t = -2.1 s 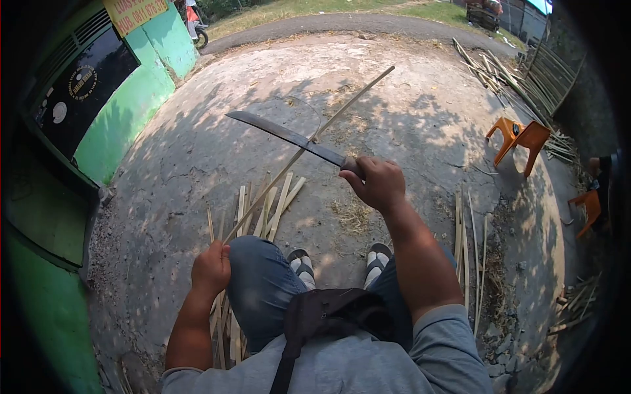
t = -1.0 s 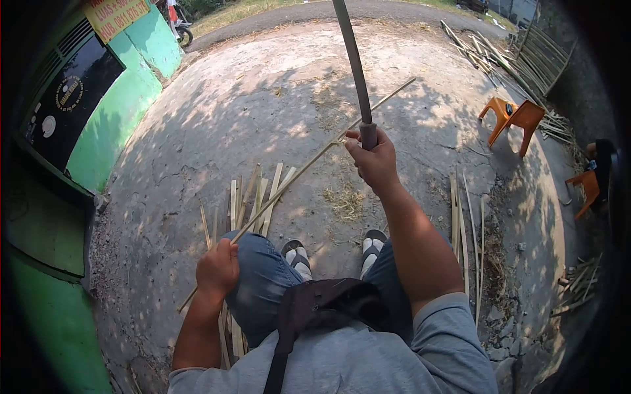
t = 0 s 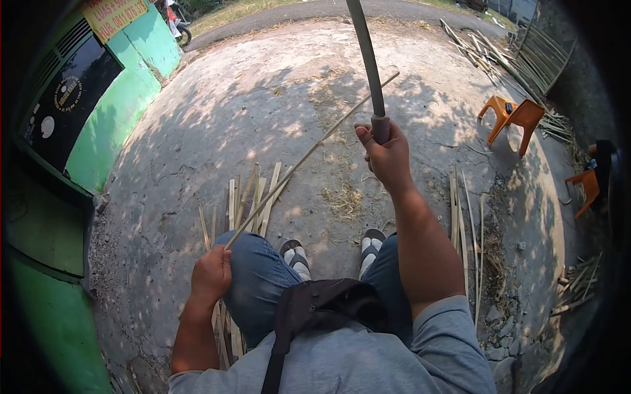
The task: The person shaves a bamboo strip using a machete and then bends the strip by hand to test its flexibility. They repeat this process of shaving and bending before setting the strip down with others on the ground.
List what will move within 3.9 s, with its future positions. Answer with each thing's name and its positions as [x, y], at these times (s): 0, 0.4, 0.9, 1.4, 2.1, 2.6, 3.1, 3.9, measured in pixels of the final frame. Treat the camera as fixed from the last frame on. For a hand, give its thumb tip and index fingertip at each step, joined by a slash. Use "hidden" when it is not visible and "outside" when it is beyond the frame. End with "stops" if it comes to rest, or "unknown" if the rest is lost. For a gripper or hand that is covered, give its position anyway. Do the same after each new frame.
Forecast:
machete: [370, 61] [264, 133] [262, 135] [247, 159] [289, 107] [293, 121] [282, 110] [244, 171]
long thin bamboo strip: [300, 163] [301, 128] [298, 133] [302, 133] [295, 142] [290, 145] [283, 130] [300, 131]
left hand: [228, 251]/[224, 255] [232, 238]/[228, 246] [235, 238]/[233, 247] [234, 238]/[234, 249] [230, 243]/[227, 254] [230, 239]/[229, 249] [221, 237]/[219, 249] [235, 236]/[235, 247]
right hand: [357, 130]/[365, 129] [318, 166]/[336, 154] [324, 161]/[335, 160] [320, 164]/[329, 164] [346, 146]/[353, 151] [346, 150]/[350, 152] [340, 149]/[348, 152] [318, 173]/[323, 172]

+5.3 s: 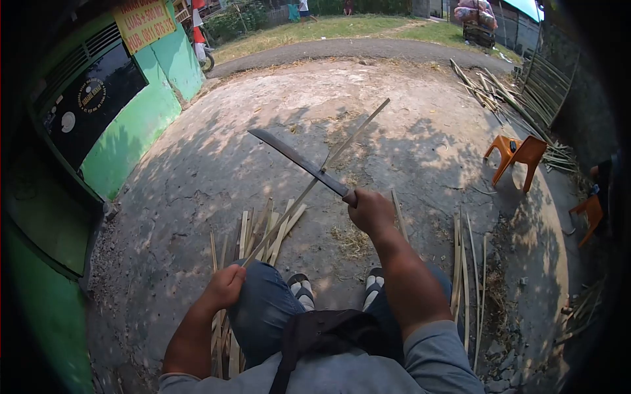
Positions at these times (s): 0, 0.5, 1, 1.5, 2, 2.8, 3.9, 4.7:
machete: [306, 164] [299, 143] [296, 149] [294, 165] [289, 158] [272, 189] [279, 169] [342, 127]
long thin bamboo strip: [308, 189] [315, 170] [323, 173] [317, 181] [312, 182] [310, 180] [306, 178] [300, 183]
left hand: [243, 269]/[242, 281] [238, 270]/[238, 280] [242, 278]/[242, 290] [239, 280]/[240, 296] [236, 284]/[238, 301] [237, 287]/[241, 296] [239, 274]/[241, 288] [228, 279]/[231, 299]
right hand: [350, 198]/[356, 200] [362, 181]/[368, 186] [374, 175]/[380, 181] [372, 179]/[376, 182] [355, 195]/[364, 196] [335, 212]/[349, 195] [338, 202]/[354, 194] [370, 172]/[360, 194]

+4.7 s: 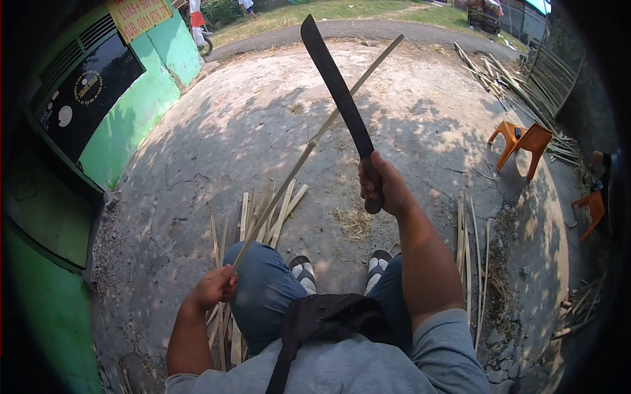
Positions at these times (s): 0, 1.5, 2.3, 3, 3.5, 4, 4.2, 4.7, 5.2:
machete: [345, 103] [298, 141] [293, 154] [305, 133] [320, 127] [337, 123] [315, 141] [342, 121] [346, 116]
long thin bamboo strip: [301, 162] [279, 173] [278, 196] [284, 196] [284, 198] [280, 210] [279, 210] [274, 213] [250, 203]
left hand: [227, 263]/[230, 284] [193, 269]/[191, 282] [205, 289]/[206, 304] [208, 298]/[210, 314] [207, 298]/[208, 313] [196, 303]/[192, 315] [198, 301]/[191, 314] [189, 305]/[185, 318] [162, 306]/[161, 320]
right hand: [375, 150]/[364, 173] [351, 175]/[371, 172] [339, 186]/[358, 181] [352, 174]/[372, 170] [361, 168]/[380, 170] [370, 167]/[388, 167] [356, 178]/[377, 175] [374, 163]/[393, 166] [378, 160]/[396, 162]

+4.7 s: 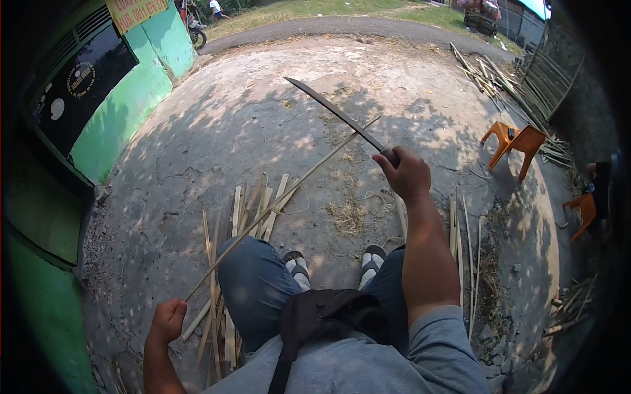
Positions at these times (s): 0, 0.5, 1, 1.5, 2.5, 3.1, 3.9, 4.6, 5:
machete: [342, 115] [347, 110] [356, 104] [287, 163] [318, 127] [331, 121] [351, 100] [354, 88] [374, 70]
long thin bamboo strip: [271, 207] [246, 196] [251, 196] [265, 188] [280, 189] [262, 177] [263, 176] [224, 158] [251, 173]
left hand: [185, 302]/[180, 316] [156, 303]/[156, 318] [163, 302]/[161, 317] [176, 291]/[174, 306] [191, 293]/[190, 307] [180, 288]/[177, 299] [177, 289]/[174, 298] [185, 285]/[193, 303] [199, 291]/[205, 309]
right hand: [373, 158]/[392, 161] [378, 154]/[395, 158] [386, 150]/[402, 151] [339, 186]/[359, 177] [361, 168]/[376, 166] [373, 162]/[389, 162] [388, 149]/[400, 147] [390, 147]/[392, 154] [381, 147]/[382, 159]

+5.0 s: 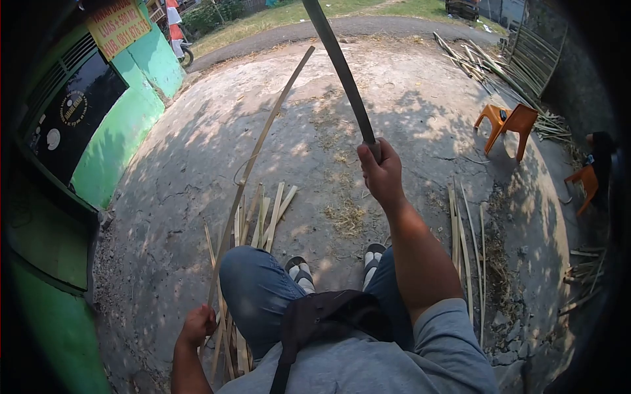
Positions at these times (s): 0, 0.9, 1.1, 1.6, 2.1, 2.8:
machete: [343, 71] [384, 72] [372, 74] [321, 83] [344, 79] [350, 68]
long thin bamboo strip: [242, 185] [297, 214] [301, 216] [290, 213] [285, 214] [230, 82]
left hand: [203, 303]/[210, 320] [215, 308]/[212, 320] [211, 309]/[207, 320] [192, 304]/[187, 311] [189, 306]/[185, 316] [179, 217]/[186, 229]
right hand: [359, 146]/[363, 158] [380, 145]/[382, 138] [379, 145]/[380, 135] [372, 153]/[373, 142] [373, 146]/[376, 141] [349, 156]/[359, 156]

